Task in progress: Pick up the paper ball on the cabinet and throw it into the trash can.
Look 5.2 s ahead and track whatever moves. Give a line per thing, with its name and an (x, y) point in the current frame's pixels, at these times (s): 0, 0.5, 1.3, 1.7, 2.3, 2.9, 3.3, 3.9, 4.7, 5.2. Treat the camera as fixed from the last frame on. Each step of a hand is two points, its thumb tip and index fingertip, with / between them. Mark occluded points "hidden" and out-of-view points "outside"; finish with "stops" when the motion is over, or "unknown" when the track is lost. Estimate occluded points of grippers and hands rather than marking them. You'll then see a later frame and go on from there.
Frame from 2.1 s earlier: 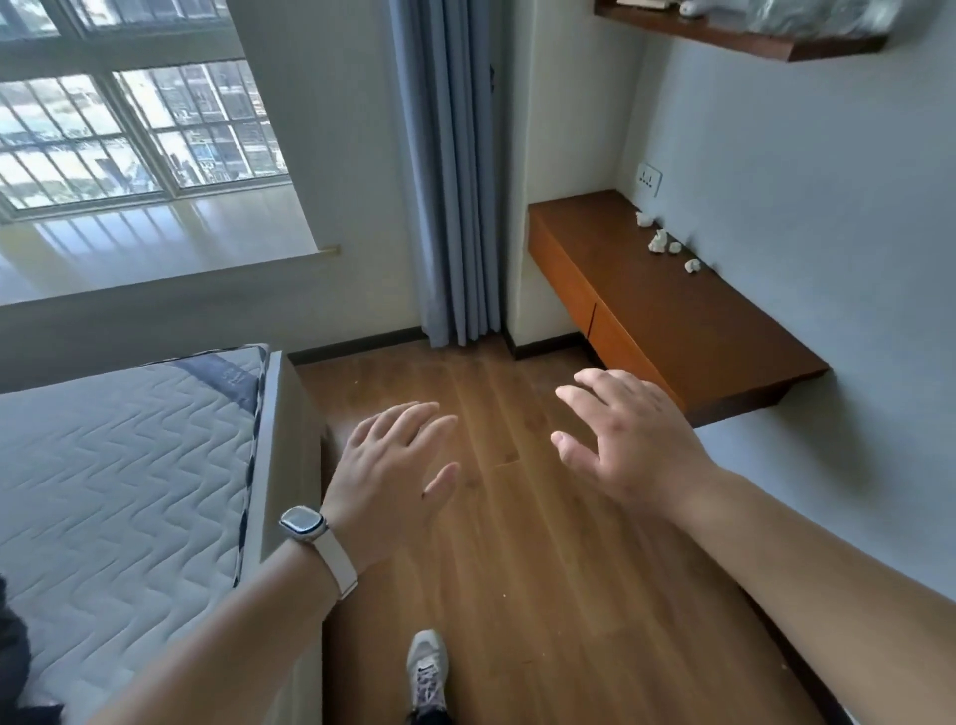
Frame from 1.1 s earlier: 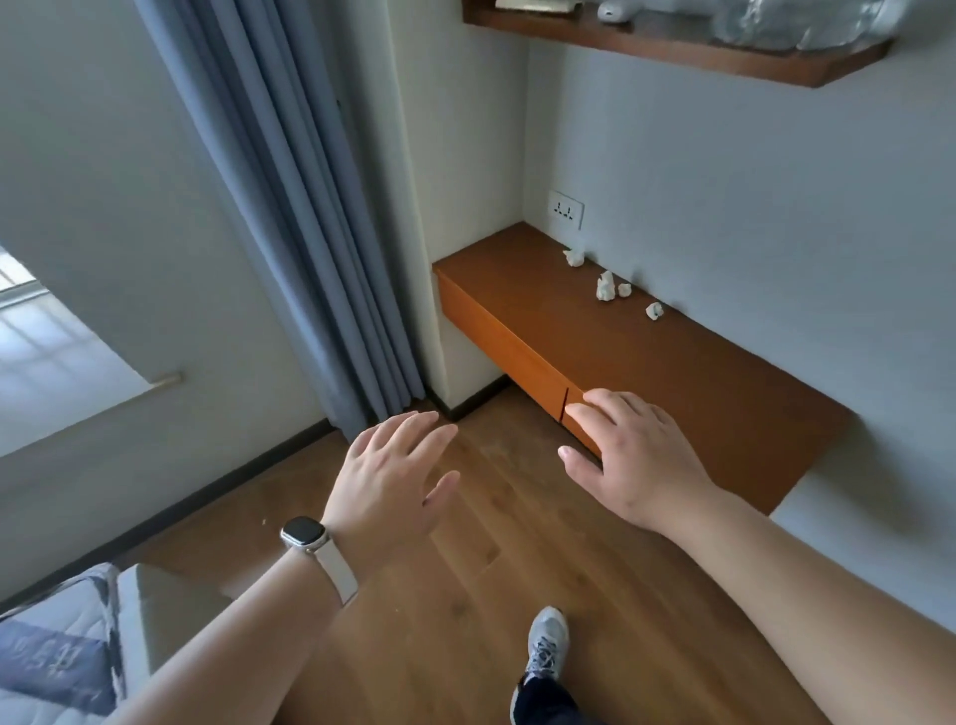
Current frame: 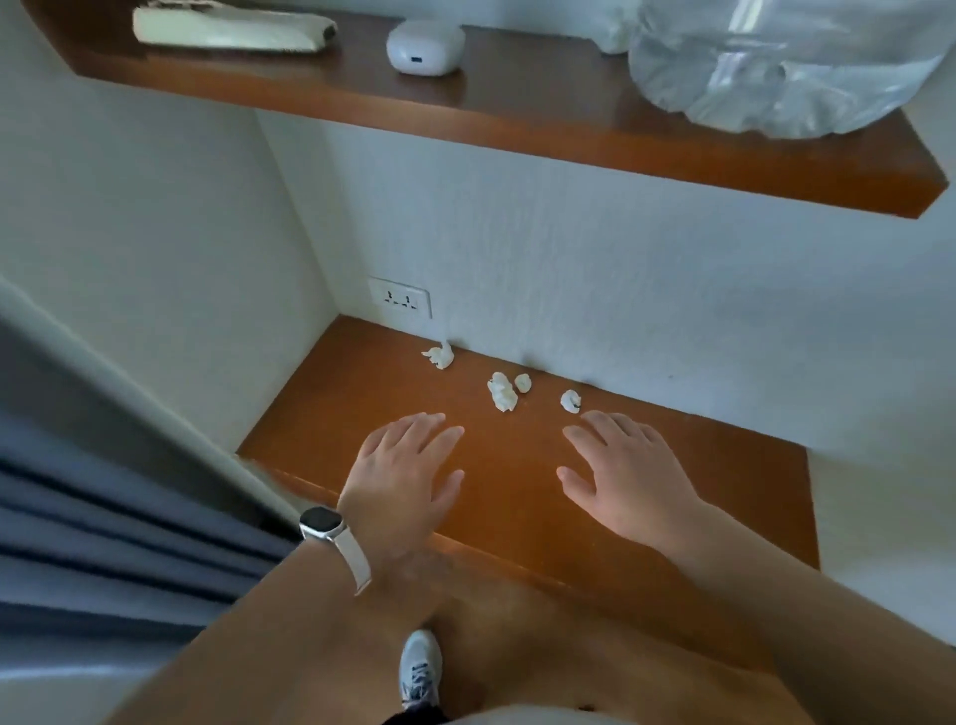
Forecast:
large crumpled paper ball: (502, 392) (502, 392) (505, 395) (506, 415) (479, 430) (548, 446) (657, 551) outside hidden hidden
small white paper ball: (571, 401) (571, 401) (567, 401) (561, 425) (559, 466) (641, 535) outside hidden hidden hidden
left hand: (459, 470)/(456, 428) (454, 411)/(460, 385) (506, 408)/(510, 391) (507, 416)/(515, 397) (483, 432)/(492, 415) (546, 461)/(568, 432) (663, 582)/(687, 556) outside unknown
right hand: (559, 466)/(565, 431) (543, 428)/(561, 405) (566, 423)/(565, 400) (564, 428)/(562, 418) (558, 473)/(557, 462) (607, 532)/(635, 510) (760, 722)/(798, 702) unknown

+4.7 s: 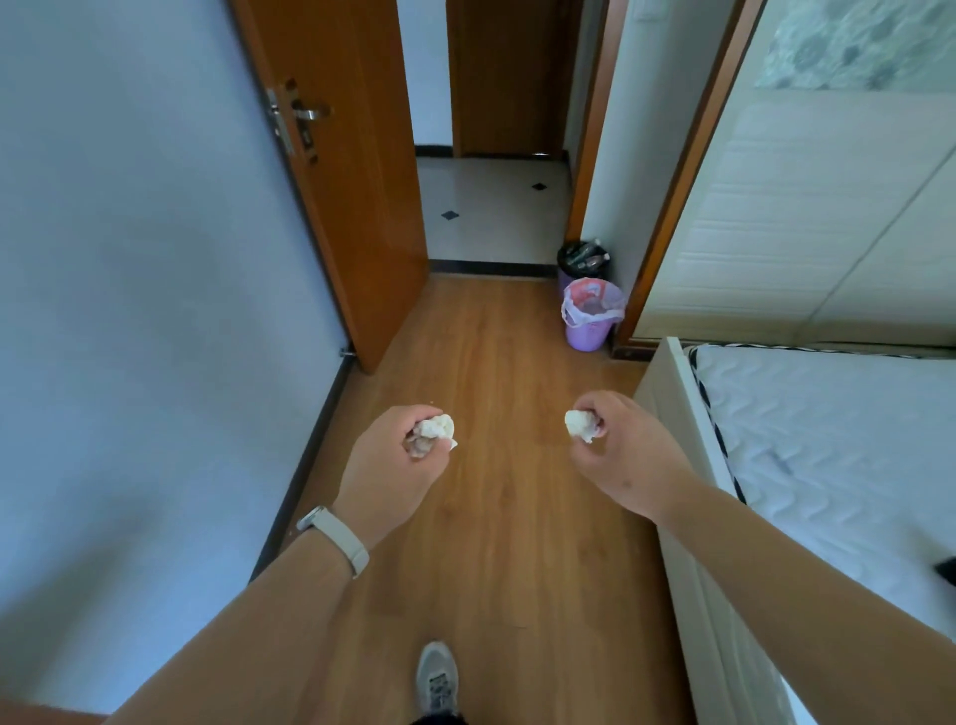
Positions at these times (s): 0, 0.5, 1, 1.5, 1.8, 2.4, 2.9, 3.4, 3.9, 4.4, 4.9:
large crumpled paper ball: (432, 435) (401, 319) (431, 269) (486, 206) (490, 187) (497, 140) (528, 137) (588, 136) (601, 167) (594, 234) (591, 305)
small white paper ball: (583, 425) (512, 310) (518, 266) (565, 202) (560, 188) (539, 135) (571, 138) (625, 141) (626, 173) (603, 238) (597, 310)
left hand: (446, 441)/(444, 415) (399, 309)/(401, 291) (439, 250)/(440, 238) (496, 182)/(497, 174) (496, 165)/(499, 157) (491, 119)/(497, 112) (528, 115)/(532, 110) (590, 113)/(596, 108) (603, 140)/(610, 138) (596, 208)/(602, 210) (591, 284)/(596, 286)
right hand: (574, 442)/(571, 420) (498, 320)/(500, 301) (508, 267)/(508, 253) (555, 199)/(558, 187) (553, 185)/(555, 177) (528, 131)/(536, 128) (563, 133)/(568, 130) (618, 132)/(625, 130) (618, 158)/(627, 161) (598, 221)/(606, 224) (595, 298)/(602, 302)

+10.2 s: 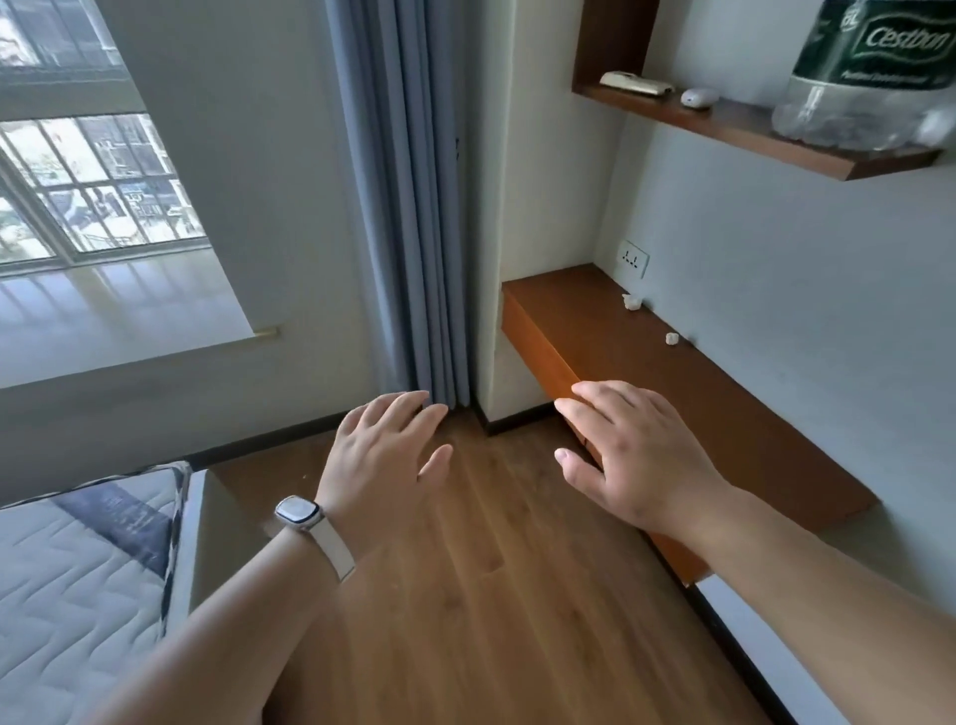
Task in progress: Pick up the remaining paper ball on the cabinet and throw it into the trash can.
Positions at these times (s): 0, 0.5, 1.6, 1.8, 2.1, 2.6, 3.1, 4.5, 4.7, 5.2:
jagged crumpled paper ball: (632, 302) (632, 302) (632, 302) (632, 302) (632, 302) (632, 302) (634, 306) (603, 265) (614, 281) (619, 415)
tiny round paper ball: (672, 338) (672, 338) (672, 338) (672, 338) (672, 338) (672, 338) (668, 335) (618, 295) (618, 319) (573, 497)
left hand: (442, 449)/(435, 414) (462, 358)/(459, 338) (562, 247)/(567, 240) (562, 241)/(570, 237) (569, 251)/(580, 248) (615, 273)/(626, 268) (626, 300)/(639, 303) (597, 262)/(612, 261) (606, 277)/(622, 277) (599, 409)/(627, 414)
right hand: (566, 448)/(568, 411) (550, 352)/(555, 335) (611, 257)/(622, 258) (603, 254)/(620, 256) (605, 259)/(626, 259) (649, 304)/(668, 304) (654, 334)/(669, 328) (608, 277)/(626, 276) (607, 298)/(625, 301) (563, 459)/(580, 476)

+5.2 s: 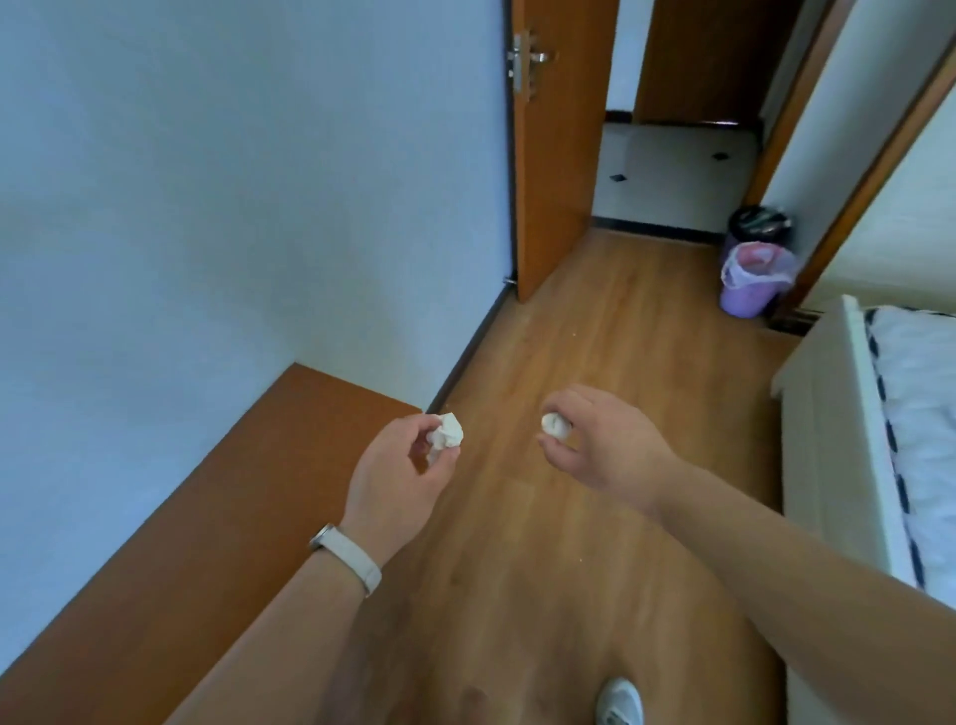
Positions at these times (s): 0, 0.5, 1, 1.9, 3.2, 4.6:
jagged crumpled paper ball: (445, 433) (674, 345) (662, 263) (605, 149) (683, 57) (795, 105)
tiny round paper ball: (556, 426) (804, 363) (773, 291) (670, 166) (740, 69) (823, 126)
left hand: (455, 451)/(446, 422) (676, 363)/(671, 340) (666, 278)/(665, 260) (608, 157)/(608, 148) (682, 64)/(686, 60) (791, 109)/(797, 109)
right hand: (542, 441)/(545, 419) (784, 373)/(787, 361) (756, 302)/(762, 290) (660, 175)/(666, 166) (731, 77)/(739, 70) (816, 125)/(823, 126)

